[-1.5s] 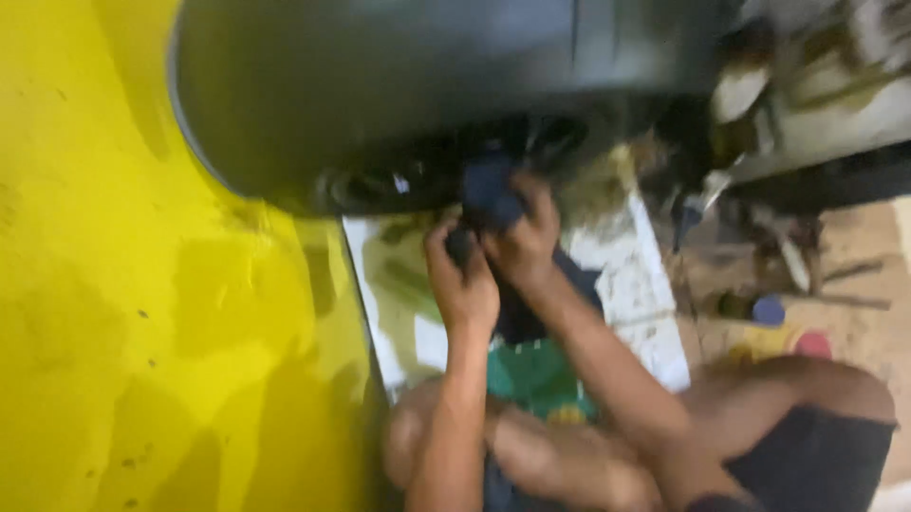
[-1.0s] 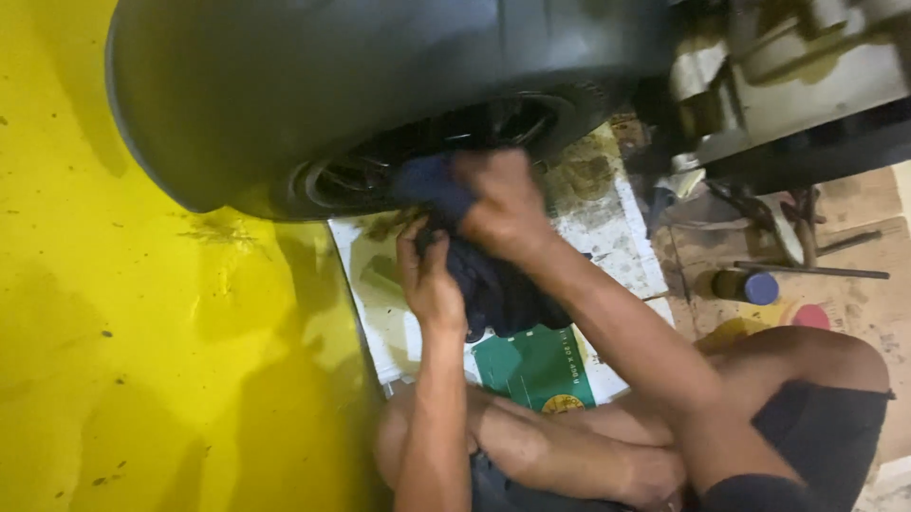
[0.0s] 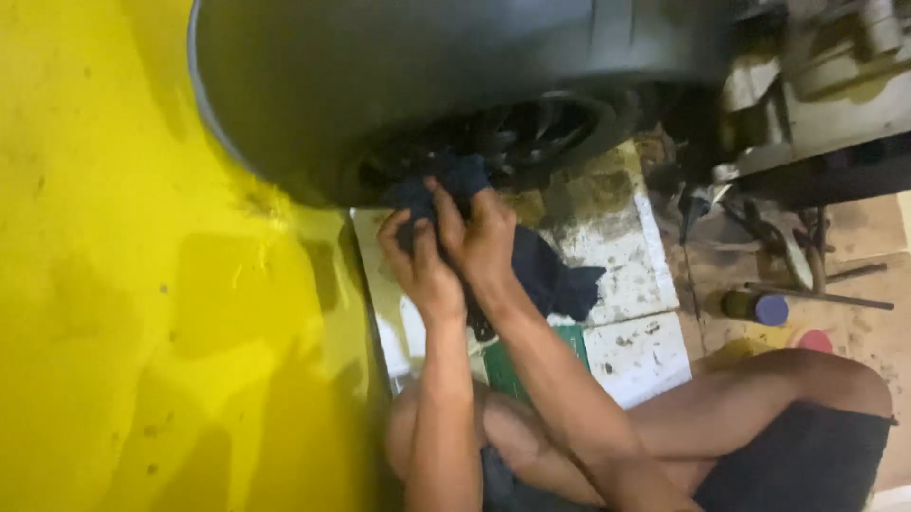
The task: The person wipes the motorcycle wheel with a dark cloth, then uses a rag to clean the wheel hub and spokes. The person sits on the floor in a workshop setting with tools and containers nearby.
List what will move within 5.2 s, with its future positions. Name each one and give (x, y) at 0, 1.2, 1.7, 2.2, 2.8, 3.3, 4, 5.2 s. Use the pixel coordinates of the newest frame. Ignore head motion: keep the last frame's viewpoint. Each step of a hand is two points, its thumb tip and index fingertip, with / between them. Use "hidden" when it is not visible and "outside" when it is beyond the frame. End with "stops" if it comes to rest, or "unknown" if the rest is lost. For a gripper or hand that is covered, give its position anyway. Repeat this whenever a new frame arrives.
dark navy cloth: (505, 256) (527, 266) (621, 298) (593, 286) (591, 285) (571, 279) (595, 276) (629, 275)
red and black Nabati tin can: hidden hidden hidden outside outside outside outside (868, 27)
left hand: (419, 218)/(409, 209) (443, 218)/(414, 190) (589, 325)/(564, 314) (571, 292)/(551, 291) (570, 291)/(553, 277) (562, 300)/(551, 290) (646, 264)/(625, 275) (657, 261)/(640, 271)
right hand: (434, 188)/(442, 197) (444, 223)/(440, 208) (628, 326)/(642, 319) (851, 236)/(863, 241) (822, 286)/(838, 302) (851, 268)/(867, 259) outside outside

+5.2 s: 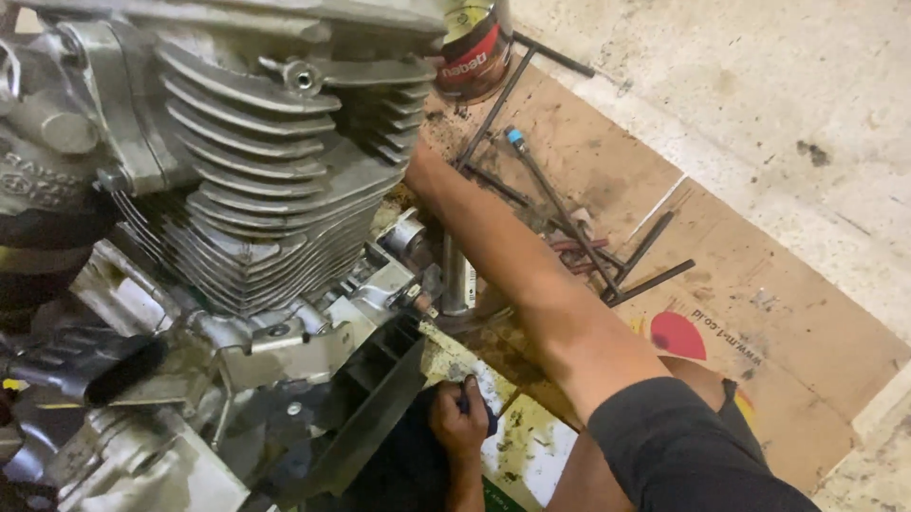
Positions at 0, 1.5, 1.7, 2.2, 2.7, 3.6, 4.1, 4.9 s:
dark navy cloth: (420, 458) (408, 455) (412, 454) (384, 482) (391, 486) stops
dirty beige rag strip: (519, 312) (519, 312) (519, 312) (519, 312) (519, 312) (549, 312) (520, 305) (506, 286)
thin metal screwdriver: hidden hidden hidden hidden (595, 294) (579, 286) (570, 279) (580, 296)
worn paintbrush with pale handle: (550, 290) (550, 290) (550, 290) (550, 290) (550, 290) (554, 285) (550, 242) (550, 242)
left hand: (471, 382)/(466, 398) (472, 383)/(468, 399) (476, 382)/(472, 398) (472, 385)/(458, 396) (524, 335)/(511, 328) (570, 328)/(567, 326) (497, 333)/(507, 326) (479, 313)/(484, 308)
right hand: (348, 99)/(367, 118) (338, 126)/(364, 143) (341, 124)/(367, 141) (505, 199)/(496, 188) (628, 319)/(618, 301) (589, 317)/(599, 302) (577, 306)/(581, 289) (592, 314)/(592, 310)

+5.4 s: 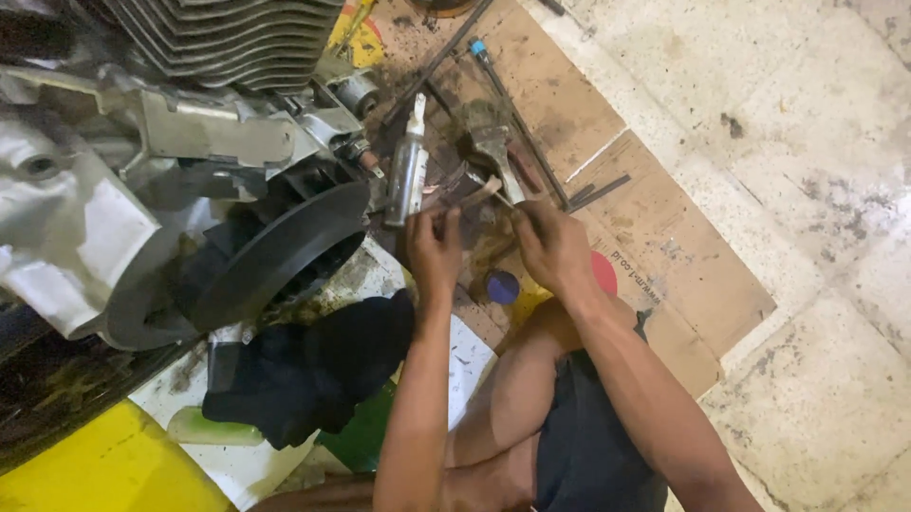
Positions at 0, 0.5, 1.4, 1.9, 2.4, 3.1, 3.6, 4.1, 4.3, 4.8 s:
dark navy cloth: (310, 370) (310, 370) (310, 370) (310, 370) (310, 370) (310, 370) (301, 389) (253, 449) (254, 441) (241, 451)
dirty beige rag strip: (467, 196) (475, 184) (477, 190) (486, 180) (486, 177) (465, 177) (466, 210) stops
thin metal screwdriver: (498, 196) (495, 206) (483, 199) (493, 214) (493, 209) hidden hidden (359, 409) (313, 443) (403, 391)
left hand: (455, 210)/(450, 219) (439, 163)/(449, 156) (469, 182)/(470, 182) (478, 189)/(484, 189) (476, 175)/(479, 180) (454, 173)/(455, 172) (426, 367)/(386, 333) (277, 438)/(291, 422) (237, 456)/(246, 436) (209, 485)/(183, 460)
right hand: (516, 217)/(509, 209) (515, 214)/(503, 217) (502, 215)/(496, 219) (486, 219)/(492, 225) (496, 226)/(498, 233) (504, 243)/(508, 244) (516, 255)/(509, 245) (378, 416)/(389, 413) (332, 450)/(344, 445) (405, 399)/(423, 386)

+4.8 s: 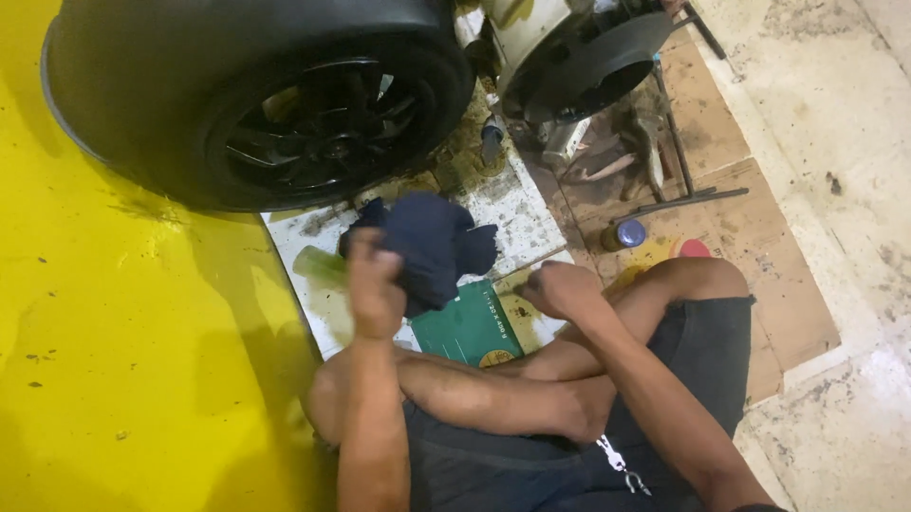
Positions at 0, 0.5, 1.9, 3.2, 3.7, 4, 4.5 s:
dark navy cloth: (423, 249) (445, 263) (439, 254) (345, 271) stops
dirty beige rag strip: (609, 168) (609, 168) (778, 96) (459, 262) (457, 249) (438, 240) (438, 232)
thin metal screwdriver: (515, 290) (566, 269) outside hidden (483, 217) (459, 186) (471, 178)
left hand: (404, 255)/(393, 227) (376, 235)/(347, 234) (501, 254)/(488, 234) (478, 268)/(457, 213) (452, 240)/(454, 224) (435, 252)/(435, 237) (417, 235)/(427, 238)
right hand: (519, 293)/(530, 294) (573, 278)/(587, 277) (875, 46)/(872, 48) (483, 264)/(468, 251) (455, 212)/(462, 238) (419, 247)/(432, 242) (441, 218)/(441, 228)

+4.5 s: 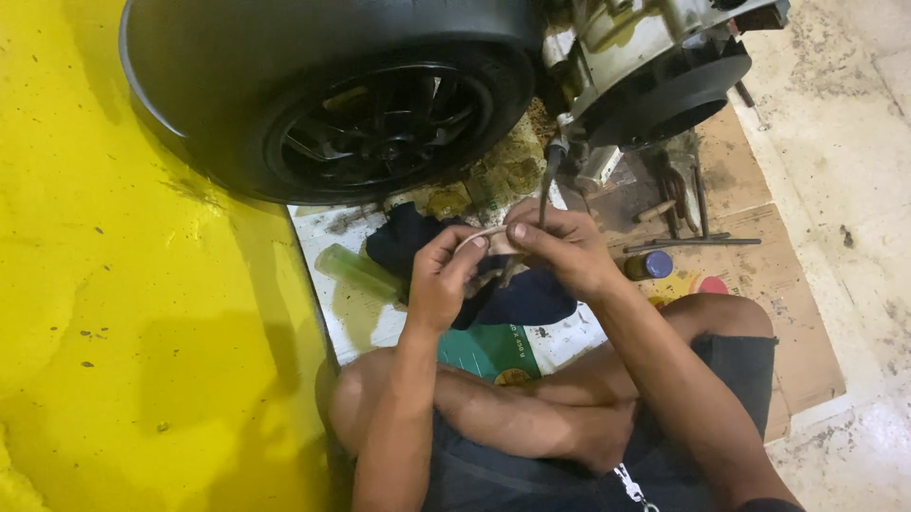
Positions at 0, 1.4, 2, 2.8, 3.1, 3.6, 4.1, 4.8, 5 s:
dirty beige rag strip: (494, 242) (510, 270) (480, 275) (508, 273) (491, 242) (434, 225) (406, 168) (387, 169) (398, 160)
thin metal screwdriver: (545, 192) hidden (509, 273) (531, 273) (499, 255) (433, 215) (411, 180) (405, 197) hidden
left hand: (479, 243)/(489, 246) (464, 237)/(471, 239) (471, 250)/(480, 256) (494, 269)/(511, 244) (475, 230)/(504, 224) (411, 186)/(420, 174) (398, 169)/(416, 158) (389, 171)/(402, 162) (401, 169)/(422, 160)
right hand: (510, 228)/(506, 238) (523, 263)/(515, 299) (497, 292)/(509, 288) (523, 276)/(519, 318) (510, 260)/(501, 252) (456, 233)/(444, 209) (426, 212)/(413, 174) (411, 205)/(400, 183) (423, 206)/(410, 169)

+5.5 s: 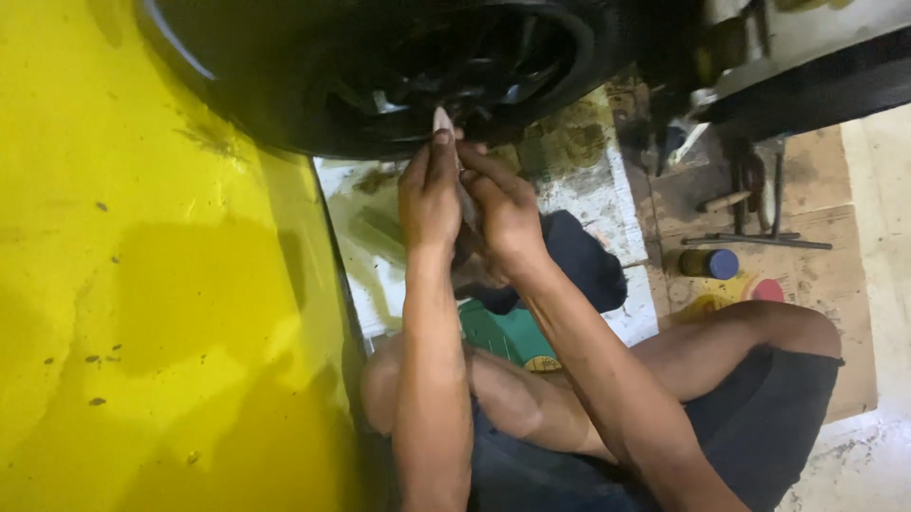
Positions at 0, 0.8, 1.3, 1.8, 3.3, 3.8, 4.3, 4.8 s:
dirty beige rag strip: (447, 135) (455, 125) (474, 130) (482, 123) (473, 189) (461, 132) (474, 158) (472, 138)
left hand: (451, 134)/(468, 132) (450, 127)/(461, 121) (474, 133)/(481, 136) (478, 128)/(494, 124) (463, 138)/(463, 137) (474, 133)/(481, 126) (470, 121)/(488, 146) (479, 108)/(487, 116)
right hand: (473, 183)/(460, 134) (469, 182)/(473, 132) (493, 166)/(482, 137) (487, 178)/(482, 136) (474, 174)/(453, 142) (483, 189)/(467, 148) (483, 167)/(477, 138) (480, 156)/(477, 138)

